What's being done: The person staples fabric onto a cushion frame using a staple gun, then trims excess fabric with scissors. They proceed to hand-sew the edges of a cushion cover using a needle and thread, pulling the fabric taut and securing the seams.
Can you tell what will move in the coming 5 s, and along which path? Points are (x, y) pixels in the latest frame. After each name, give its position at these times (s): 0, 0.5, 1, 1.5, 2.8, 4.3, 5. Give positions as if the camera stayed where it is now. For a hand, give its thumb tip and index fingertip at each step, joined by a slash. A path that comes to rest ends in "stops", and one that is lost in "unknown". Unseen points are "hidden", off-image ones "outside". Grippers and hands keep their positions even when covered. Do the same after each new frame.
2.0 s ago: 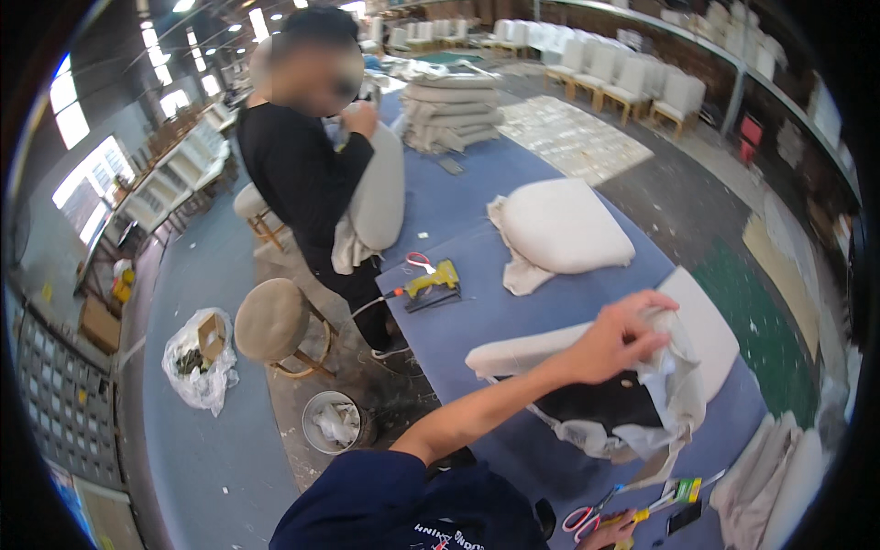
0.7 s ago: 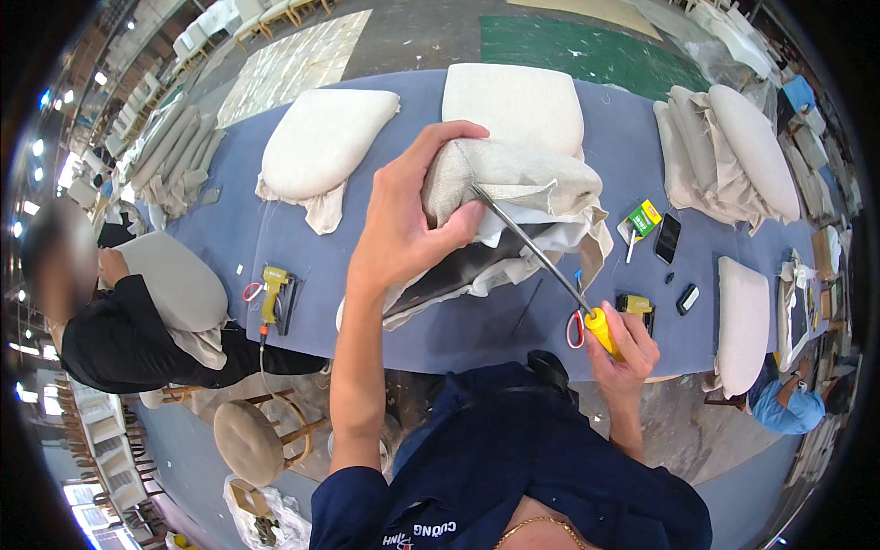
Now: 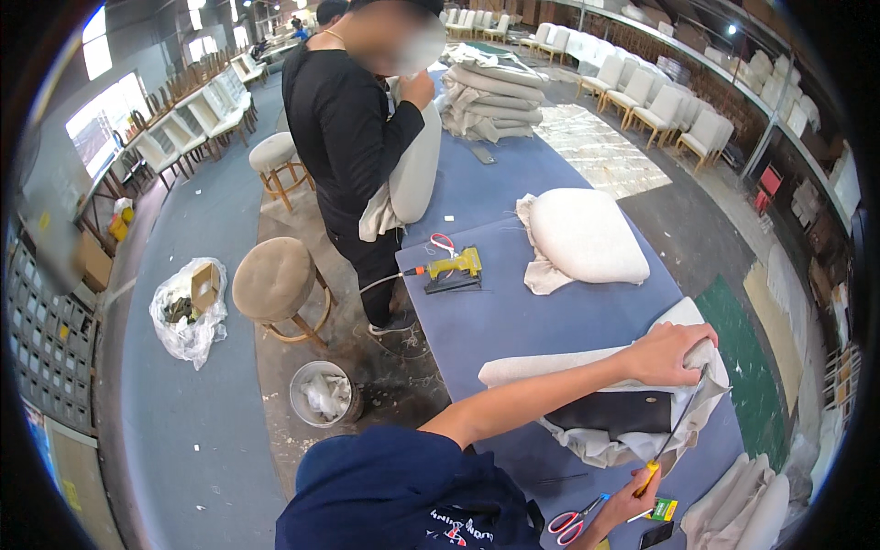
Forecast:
beige fabric-covered seat cushion: (626, 399) (625, 413) (628, 418) (671, 424) (676, 432) (652, 411) (677, 467)
yellow-handled screwdriver: (663, 451) (634, 458) (629, 468) (611, 446) (595, 444) hidden (608, 524)
left hand: (691, 377)/(708, 343) (697, 415)/(719, 375) (705, 415)/(711, 406) (679, 379)/(694, 376) (683, 397)/(702, 392) (742, 350)/(741, 329) (741, 439)/(747, 433)
right hand: (647, 471)/(653, 465) (631, 465)/(616, 455) (628, 475)/(610, 468) (609, 465)/(604, 463) (598, 457)/(583, 448) (680, 455)/(682, 449) (745, 447)/(735, 441)

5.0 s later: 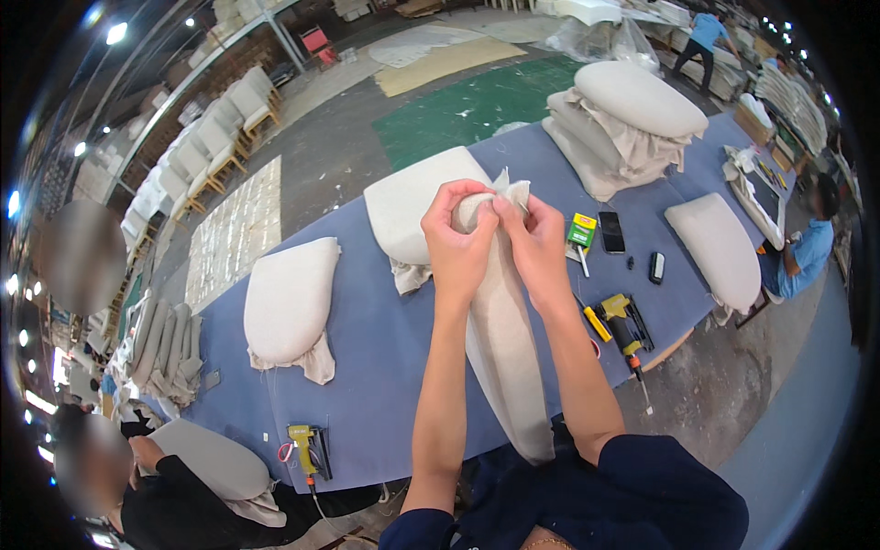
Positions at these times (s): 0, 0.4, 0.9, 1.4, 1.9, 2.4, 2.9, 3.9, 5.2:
beige fabric-covered seat cushion: (500, 309) (510, 324) (428, 303) (431, 299) (498, 296) (506, 288) (482, 309) (486, 335) (447, 340)
wad of white stuffing: hidden (514, 243) (467, 274) (458, 269) (540, 265) (562, 278) (554, 292) (537, 321) (472, 366)
left hand: (489, 205)/(484, 191) (508, 279)/(488, 258) (462, 310)/(439, 288) (444, 298)/(430, 280) (532, 304)/(516, 275) (551, 308)/(537, 280) (466, 196)/(472, 192) (491, 330)/(502, 305) (447, 361)/(431, 346)
right hand: (501, 200)/(491, 209) (512, 253)/(500, 265) (456, 288)/(462, 315) (447, 291)/(449, 307) (535, 296)/(531, 286) (560, 288)/(558, 316) (489, 187)/(480, 218) (549, 328)/(549, 303) (475, 342)/(451, 314)

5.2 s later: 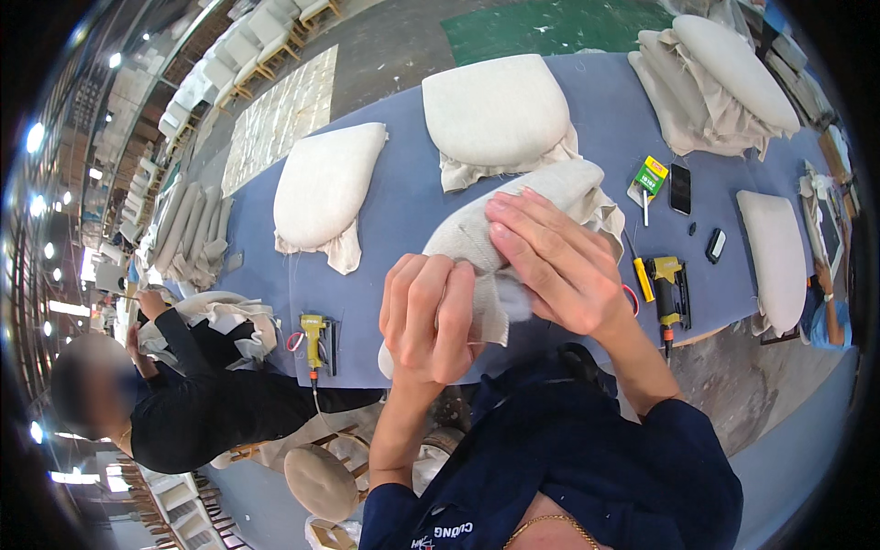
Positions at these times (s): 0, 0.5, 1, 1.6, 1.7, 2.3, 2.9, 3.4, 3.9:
beige fabric-covered seat cushion: (488, 254) (506, 203) (503, 159) (519, 182) (519, 176) (525, 144) (537, 204) (546, 237) (502, 205)
wad of white stuffing: (512, 296) (507, 229) (499, 165) (510, 207) (502, 204) (491, 162) hidden hidden hidden
left hand: (482, 281)/(466, 259) (475, 213)/(454, 206) (474, 165)/(455, 167) (476, 205)/(456, 206) (472, 194)/(453, 200) (476, 151)/(460, 150) (537, 243)/(493, 165) (550, 264)/(498, 194) (462, 230)/(414, 174)
right hand: (521, 265)/(500, 223) (516, 205)/(511, 168) (500, 134)/(496, 107) (555, 160)/(508, 217) (539, 147)/(501, 212) (503, 147)/(487, 144) (518, 264)/(505, 235) (513, 328)/(503, 310) (612, 250)/(615, 249)

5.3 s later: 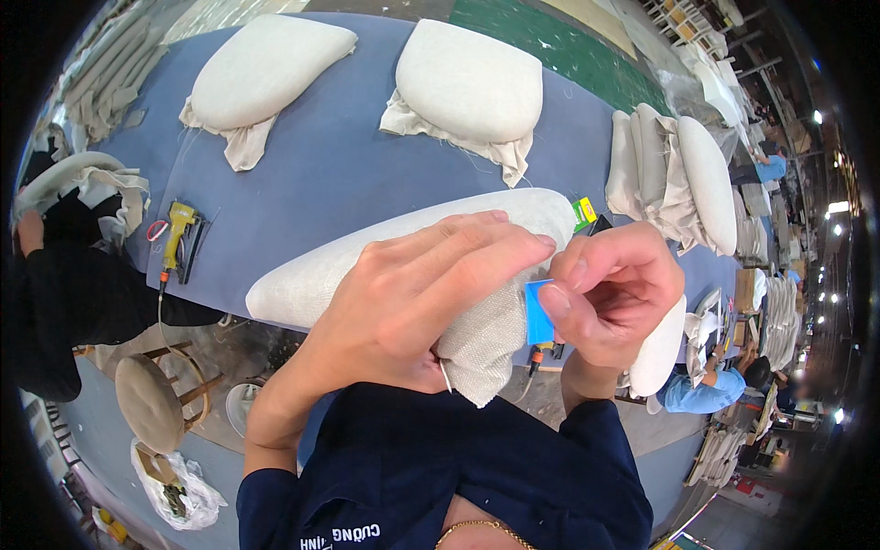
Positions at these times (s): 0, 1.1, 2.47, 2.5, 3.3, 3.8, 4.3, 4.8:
beige fabric-covered seat cushion: (426, 268) (368, 172) (442, 193) (441, 190) (471, 186) (389, 259) (458, 265) (514, 186)
yellow pneumatic staple gun: (546, 351) (551, 307) (596, 243) (596, 241) (590, 286) (566, 314) (562, 300) (570, 307)
left hand: (490, 359)/(526, 246) (352, 126)/(374, 55) (504, 160)/(552, 93) (504, 162)/(552, 94) (455, 186)/(498, 65) (416, 305)/(396, 190) (415, 297)/(390, 206) (509, 157)/(520, 148)
right hand: (539, 290)/(562, 265) (540, 314)/(564, 304) (593, 248)/(599, 191) (593, 247)/(599, 190) (590, 299)/(589, 253) (559, 328)/(572, 309) (553, 304)/(567, 293) (504, 295)/(508, 287)

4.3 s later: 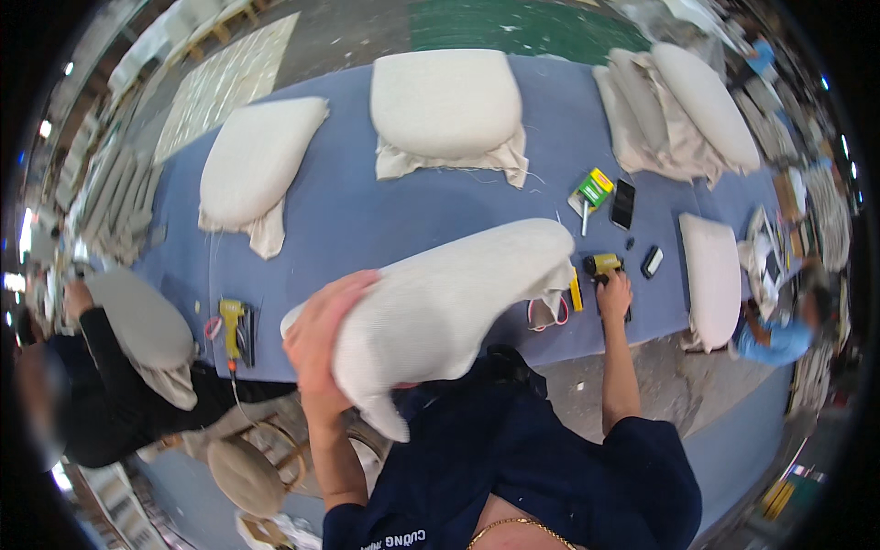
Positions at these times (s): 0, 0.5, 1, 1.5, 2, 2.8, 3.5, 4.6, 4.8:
beige fabric-covered seat cushion: (440, 309) (458, 226) (429, 227) (430, 225) (451, 217) (479, 237) (431, 205) (418, 257) (434, 261)
thin dark metal rod: (484, 302) (484, 302) (484, 302) (484, 302) (484, 302) (484, 302) (484, 302) (490, 221) (486, 228)
wad of white stuffing: hidden hidden (427, 176) (404, 191) (495, 234) hidden hidden hidden hidden
left hand: (413, 347)/(362, 283) (441, 202)/(450, 187) (428, 81)/(456, 116) (426, 84)/(450, 107) (457, 153)/(480, 126) (450, 164)/(464, 146) (398, 116)/(408, 96) (419, 167)/(428, 147) (418, 179)/(428, 160)
right hand: (599, 284)/(610, 269) (539, 297)/(541, 288) (438, 197)/(445, 138) (413, 207)/(408, 195) (499, 230)/(492, 219) (464, 179)/(477, 168) (538, 275)/(545, 275) (499, 216)/(505, 223) (485, 220)/(488, 224)

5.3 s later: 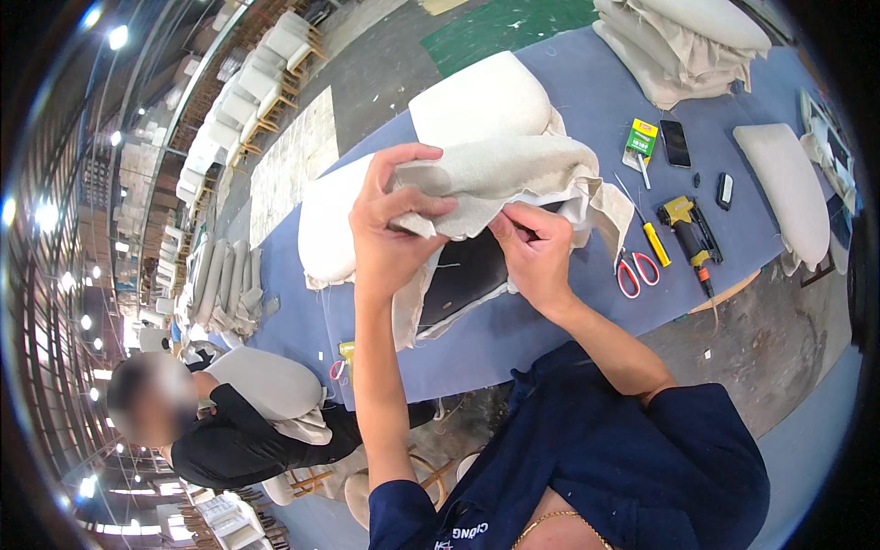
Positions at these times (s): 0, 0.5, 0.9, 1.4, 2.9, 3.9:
beige fabric-covered seat cushion: (481, 227) (500, 245) (506, 259) (506, 274) (495, 301) (463, 314)
left hand: (451, 220)/(448, 207) (462, 285)/(468, 198) (482, 330)/(488, 236) (498, 350)/(487, 258) (506, 354)/(463, 289) (451, 374)/(417, 335)
right hand: (487, 214)/(487, 212) (530, 265)/(530, 257) (529, 301)/(538, 286) (530, 322)/(534, 295) (544, 352)/(556, 340) (508, 362)/(522, 333)

